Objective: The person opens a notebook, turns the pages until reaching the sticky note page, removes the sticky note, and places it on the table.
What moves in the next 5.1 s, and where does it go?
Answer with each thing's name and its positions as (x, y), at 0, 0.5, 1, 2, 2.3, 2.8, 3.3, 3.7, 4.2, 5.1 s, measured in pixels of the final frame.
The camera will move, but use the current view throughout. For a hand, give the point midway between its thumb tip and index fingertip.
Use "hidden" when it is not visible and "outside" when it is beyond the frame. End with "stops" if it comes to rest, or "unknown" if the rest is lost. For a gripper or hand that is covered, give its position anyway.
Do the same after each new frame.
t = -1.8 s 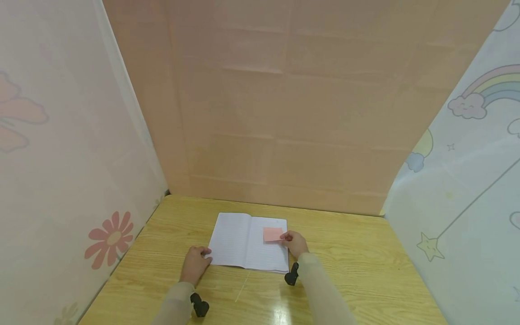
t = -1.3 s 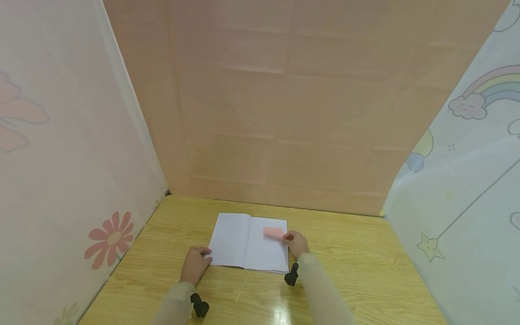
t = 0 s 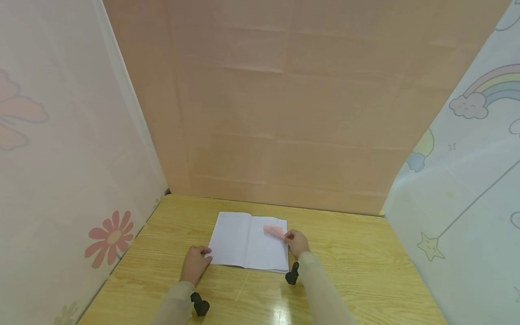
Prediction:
pink sticky note: (275, 231) (275, 231) (276, 232) (299, 226) (306, 233) (306, 238) stops
right hand: (289, 242) (290, 242) (291, 242) (313, 237) (321, 244) (320, 248) stops

